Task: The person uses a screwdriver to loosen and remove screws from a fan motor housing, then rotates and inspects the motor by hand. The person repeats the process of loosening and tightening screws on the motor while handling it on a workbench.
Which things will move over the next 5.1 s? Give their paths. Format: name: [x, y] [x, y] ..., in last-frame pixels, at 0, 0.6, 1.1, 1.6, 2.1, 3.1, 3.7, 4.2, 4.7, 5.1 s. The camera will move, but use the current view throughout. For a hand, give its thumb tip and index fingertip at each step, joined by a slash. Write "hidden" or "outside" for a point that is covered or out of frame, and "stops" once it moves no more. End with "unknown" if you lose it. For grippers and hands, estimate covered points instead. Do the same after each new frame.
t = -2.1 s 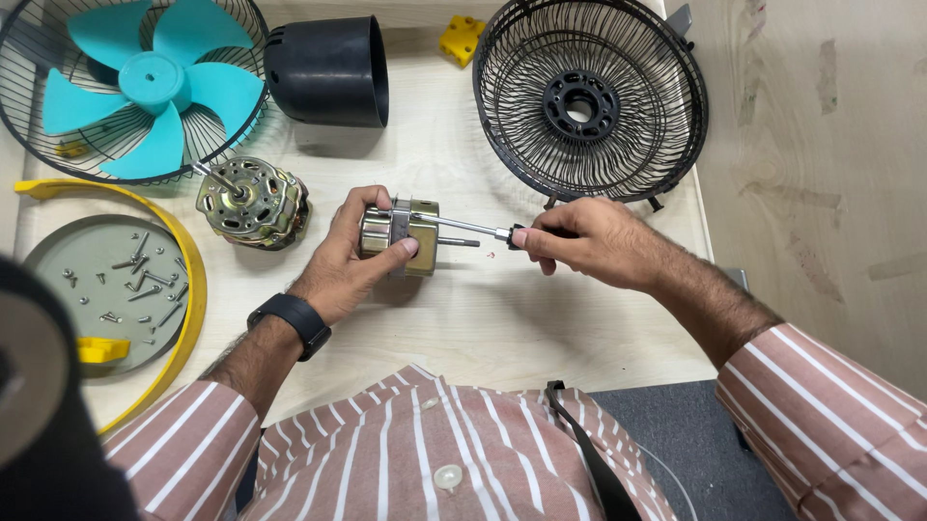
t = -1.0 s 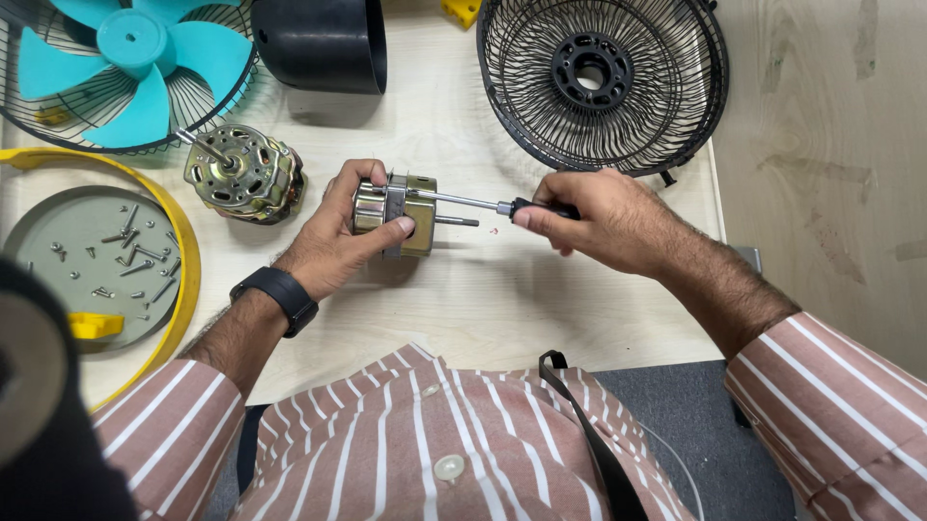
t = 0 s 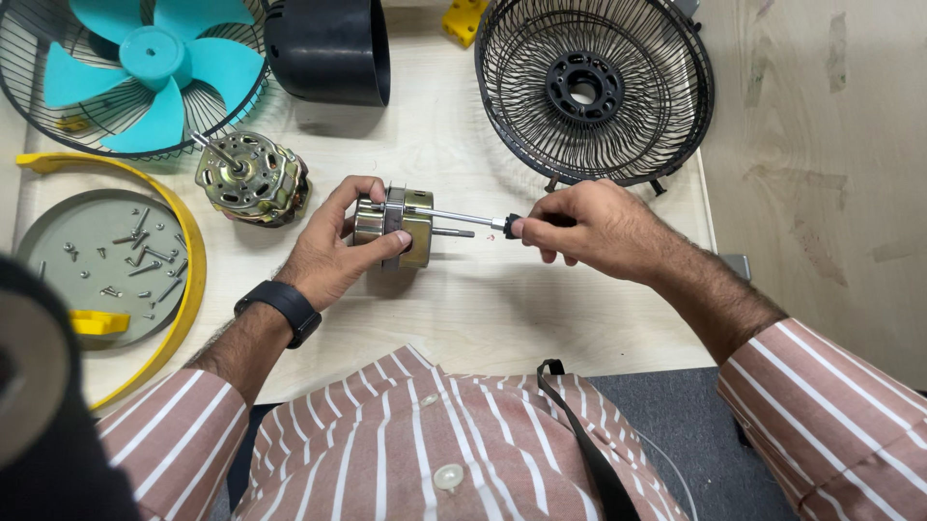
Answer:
left hand: [406, 238]/[388, 202] [403, 238]/[385, 202] [375, 212]/[385, 208] [379, 210]/[385, 209] [379, 210]/[385, 208] [384, 212]/[388, 210] [386, 210]/[390, 209] [385, 212]/[389, 210] [382, 206]/[383, 206] [381, 206]/[385, 204]
right hand: [518, 225]/[535, 247] [520, 244]/[531, 230] [522, 215]/[540, 254] [527, 231]/[528, 236] [529, 211]/[537, 241] [540, 227]/[541, 225] [541, 234]/[547, 222] [543, 223]/[559, 238] [540, 209]/[552, 237] [527, 243]/[539, 212]

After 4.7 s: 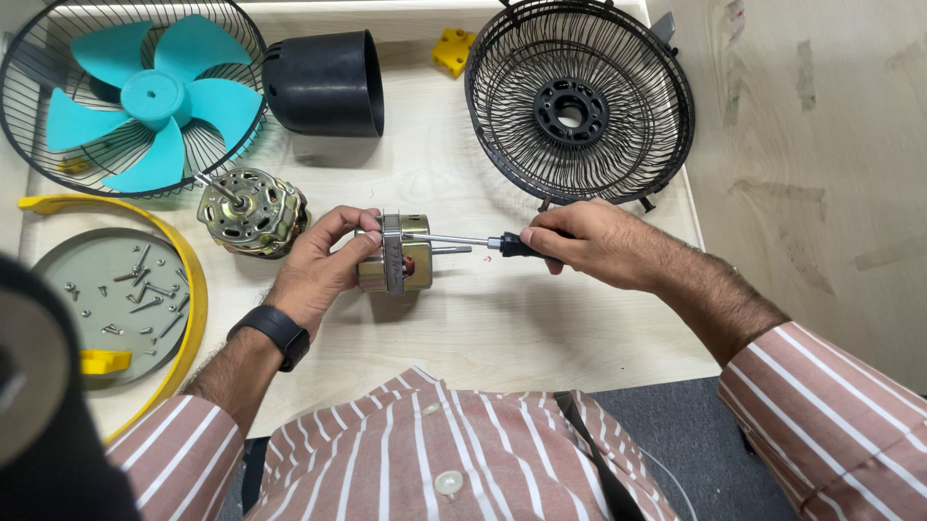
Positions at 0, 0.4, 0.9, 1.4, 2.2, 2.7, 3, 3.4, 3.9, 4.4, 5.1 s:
black-handled screwdriver: [497, 243] [497, 239] [498, 233] [498, 244] [497, 241] [493, 247] [507, 219] [480, 212] [469, 201] stops
left hand: [375, 235]/[376, 235] [374, 234]/[377, 233] [373, 233]/[378, 232] [374, 232]/[380, 232] [374, 230]/[380, 233] [370, 227]/[375, 227] [368, 226]/[377, 226] [373, 229]/[379, 230] [374, 232]/[378, 233] [369, 229]/[375, 231] [372, 202]/[375, 212]
right hand: [527, 231]/[541, 257] [515, 265]/[526, 234] [522, 231]/[532, 232] [532, 238]/[552, 262] [520, 237]/[537, 249] [515, 254]/[530, 250] [535, 223]/[535, 229] [498, 263]/[501, 222] [455, 230]/[460, 220] [402, 264]/[401, 231] [408, 261]/[406, 234]

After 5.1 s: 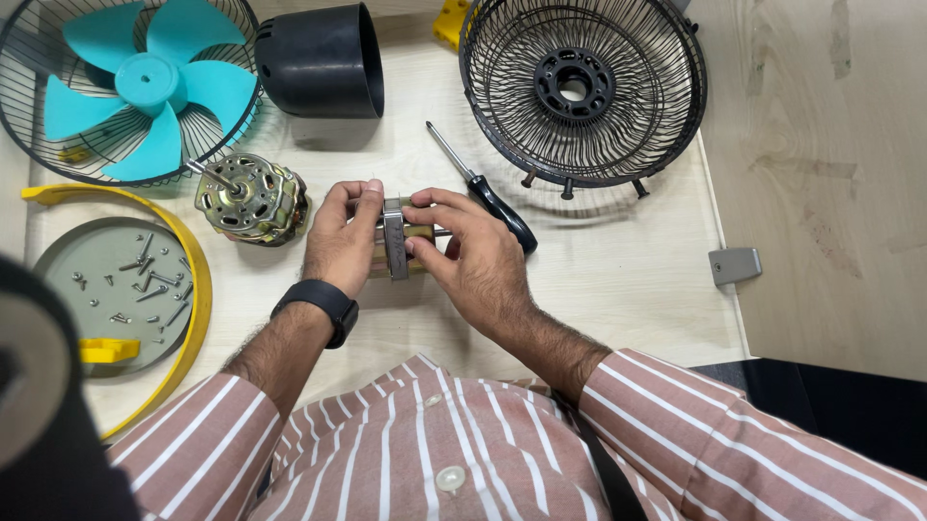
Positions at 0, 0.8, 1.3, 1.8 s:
left hand: [374, 186]/[378, 197] [364, 188]/[383, 204] [382, 199]/[388, 206] [384, 213]/[392, 209]

